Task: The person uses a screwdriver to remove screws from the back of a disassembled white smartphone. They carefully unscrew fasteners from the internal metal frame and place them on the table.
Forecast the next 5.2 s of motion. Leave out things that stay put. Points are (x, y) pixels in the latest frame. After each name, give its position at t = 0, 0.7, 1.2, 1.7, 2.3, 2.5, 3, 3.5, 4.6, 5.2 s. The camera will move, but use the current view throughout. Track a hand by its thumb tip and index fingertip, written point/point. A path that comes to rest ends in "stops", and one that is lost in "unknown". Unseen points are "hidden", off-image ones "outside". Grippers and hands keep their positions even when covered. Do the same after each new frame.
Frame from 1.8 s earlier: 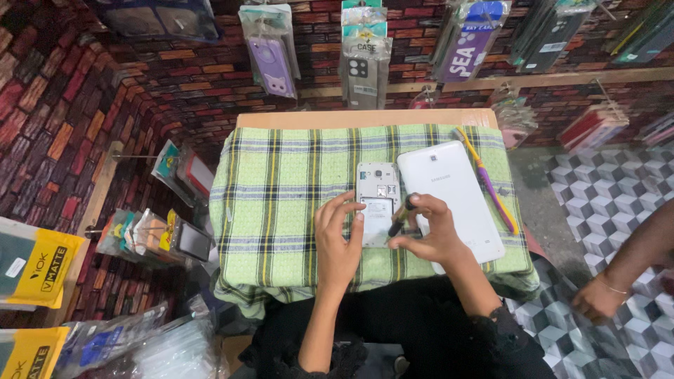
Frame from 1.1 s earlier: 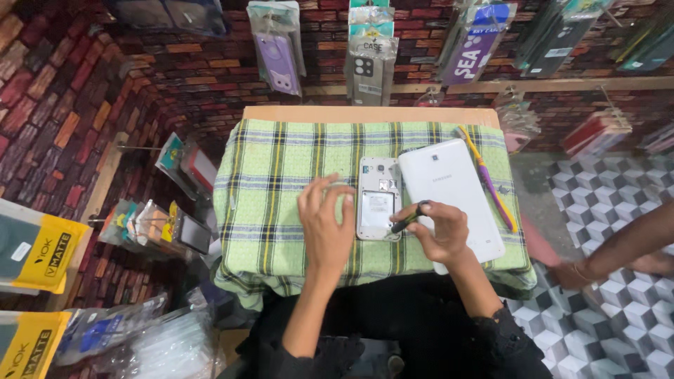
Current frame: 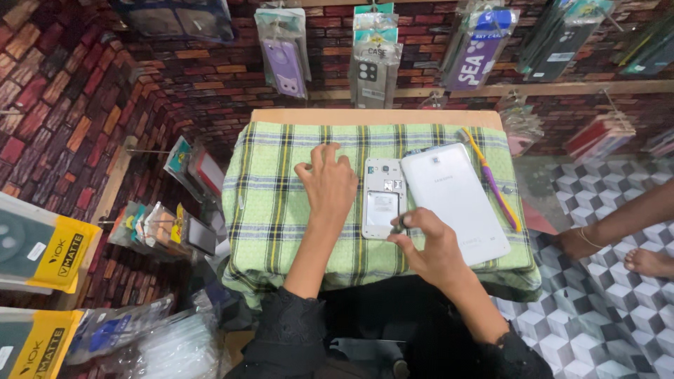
black and green screwdriver: (401, 222) (441, 243) (424, 263) (440, 271) (441, 264) (456, 232) (413, 220) (403, 219) (392, 213) (389, 210)
left hand: (347, 174)/(345, 169) (375, 265)/(365, 259) (378, 275)/(366, 268) (377, 273)/(367, 267) (382, 277)/(370, 257) (355, 236)/(347, 217) (331, 204)/(312, 186) (337, 205)/(316, 188) (342, 207)/(324, 191) (340, 208)/(323, 191)
right hand: (394, 234)/(409, 214) (423, 248)/(478, 237) (407, 272)/(459, 254) (420, 273)/(482, 264) (424, 271)/(478, 253) (441, 241)/(492, 222) (406, 228)/(435, 206) (397, 228)/(423, 203) (389, 223)/(401, 197) (381, 229)/(402, 194)

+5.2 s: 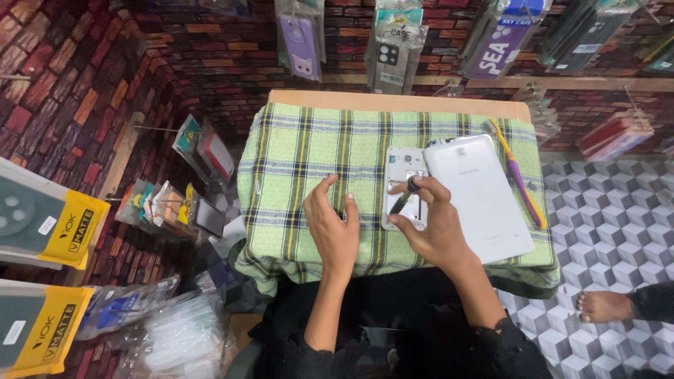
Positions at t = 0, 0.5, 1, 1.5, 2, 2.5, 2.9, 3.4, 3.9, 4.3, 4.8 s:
black and green screwdriver: (402, 200) (402, 205) (407, 196) (398, 200) (414, 196) (412, 202) (413, 203) (412, 201) (410, 203) (405, 205) (418, 202)
left hand: (351, 195)/(334, 178) (352, 196)/(336, 179) (353, 196)/(336, 178) (353, 196)/(337, 178) (354, 196)/(339, 178) (355, 196)/(338, 178) (356, 197)/(342, 179) (364, 173)/(374, 166) (360, 168)/(368, 164) (367, 177)/(363, 175) (382, 198)/(370, 199)
right hand: (393, 219)/(418, 184) (400, 210)/(415, 185) (390, 212)/(421, 173) (397, 217)/(409, 187) (398, 206)/(431, 172) (404, 217)/(429, 185) (407, 215)/(435, 188) (396, 215)/(430, 186) (394, 215)/(427, 187) (402, 218)/(418, 191) (404, 212)/(438, 187)

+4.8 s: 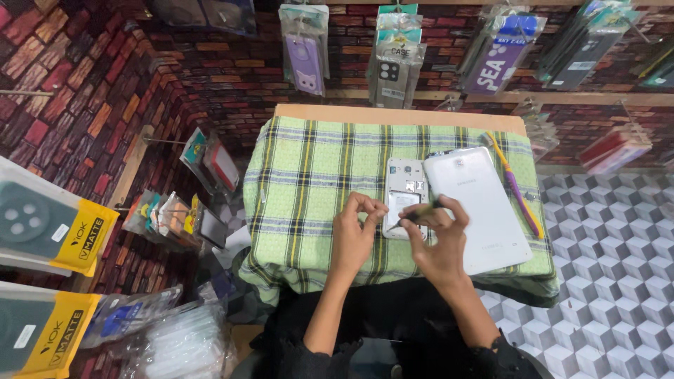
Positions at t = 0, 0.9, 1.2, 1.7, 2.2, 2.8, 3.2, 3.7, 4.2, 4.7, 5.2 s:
black and green screwdriver: (419, 213) (447, 228) (447, 236) (470, 241) (472, 239) (455, 215) (456, 216) (458, 216) (453, 216) (454, 216) (450, 222)
left hand: (384, 210)/(372, 210) (388, 215)/(378, 215) (380, 206)/(386, 199) (379, 206)/(379, 198) (381, 207)/(379, 196) (381, 208)/(379, 197) (372, 208)/(375, 198) (370, 204)/(369, 197) (370, 193)/(374, 180) (374, 183)/(368, 189) (376, 185)/(369, 189)
right hand: (406, 223)/(439, 198) (427, 226)/(480, 229) (430, 234)/(480, 241) (452, 242)/(499, 240) (453, 239)/(497, 236) (440, 224)/(478, 197) (451, 225)/(478, 202) (441, 220)/(479, 200) (442, 225)/(472, 201) (441, 230)/(474, 202) (438, 229)/(469, 208)

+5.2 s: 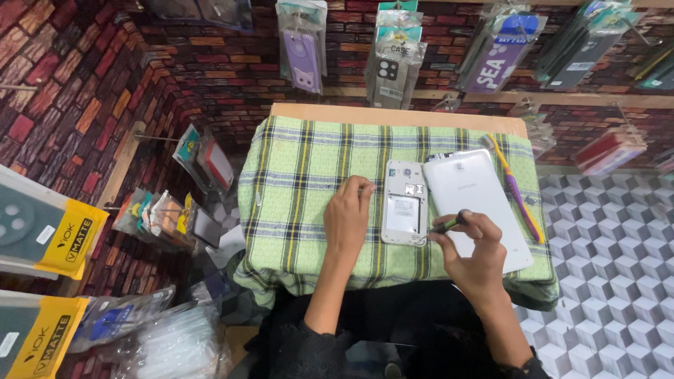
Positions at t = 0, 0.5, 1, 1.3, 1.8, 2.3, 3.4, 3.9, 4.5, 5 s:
black and green screwdriver: (449, 223) (456, 220) (463, 220) (469, 228) (457, 223) (466, 210) (484, 176) (442, 168) (440, 178) (435, 181)
left hand: (373, 185)/(366, 189) (383, 195)/(377, 190) (386, 198)/(381, 189) (388, 198)/(383, 187) (389, 199)/(384, 188) (389, 199)/(386, 188) (393, 200)/(389, 189) (393, 202)/(390, 185) stops
right hand: (436, 230)/(468, 210) (439, 233)/(478, 210) (445, 230)/(487, 208) (442, 233)/(497, 220) (435, 235)/(476, 215) (450, 213)/(487, 203) (461, 180)/(511, 167) (422, 185)/(466, 145) (420, 194)/(463, 158) (417, 196)/(458, 160)

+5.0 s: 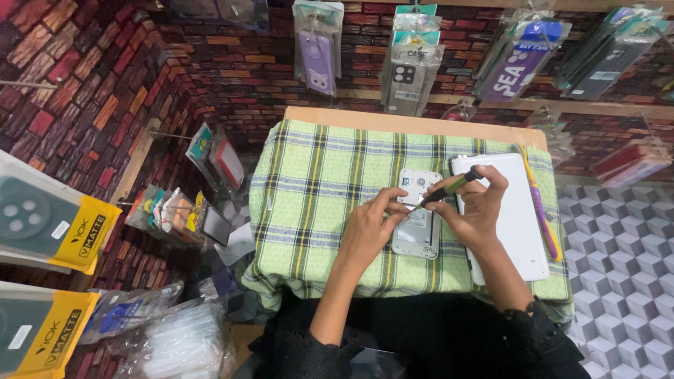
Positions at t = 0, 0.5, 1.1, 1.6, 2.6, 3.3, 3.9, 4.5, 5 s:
black and green screwdriver: (448, 188) (451, 185) (446, 186) (449, 191) (447, 187) (433, 188) (420, 172) (423, 178) (417, 177)
left hand: (405, 212)/(404, 194) (392, 200)/(386, 187) (394, 206)/(382, 194) (406, 219)/(401, 201) (389, 197)/(382, 190) (386, 199)/(382, 197) (381, 216)/(386, 206) (392, 217)/(387, 209) (385, 219)/(380, 210)
right hand: (429, 203)/(472, 168) (431, 197)/(476, 167) (427, 201)/(469, 168) (428, 203)/(475, 171) (430, 195)/(473, 173) (424, 197)/(453, 170) (425, 180)/(438, 149) (420, 191)/(439, 163) (410, 189)/(427, 156)

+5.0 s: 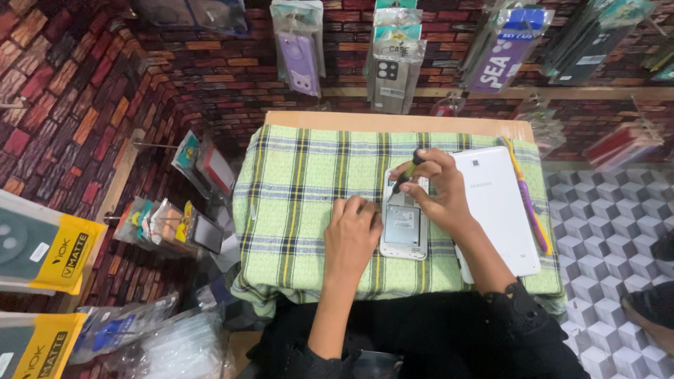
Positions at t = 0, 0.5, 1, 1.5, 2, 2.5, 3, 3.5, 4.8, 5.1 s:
black and green screwdriver: (406, 174) (406, 176) (401, 180) (406, 179) (420, 175) (427, 180) (428, 182) (429, 183) (426, 182) (422, 180)
left hand: (378, 218)/(373, 209) (366, 209)/(364, 205) (371, 217)/(369, 213) (371, 214)/(369, 204) (375, 212)/(370, 196) (372, 207)/(360, 186) (373, 208)/(361, 186) (375, 209)/(364, 184) (383, 213)/(384, 201) (361, 201)/(360, 197)
right hand: (401, 186)/(415, 152) (402, 184)/(416, 154) (396, 191)/(407, 160) (392, 192)/(417, 155) (399, 191)/(439, 158) (405, 193)/(453, 159) (405, 195)/(453, 162) (405, 195)/(451, 164) (410, 193)/(453, 160) (408, 191)/(443, 161)

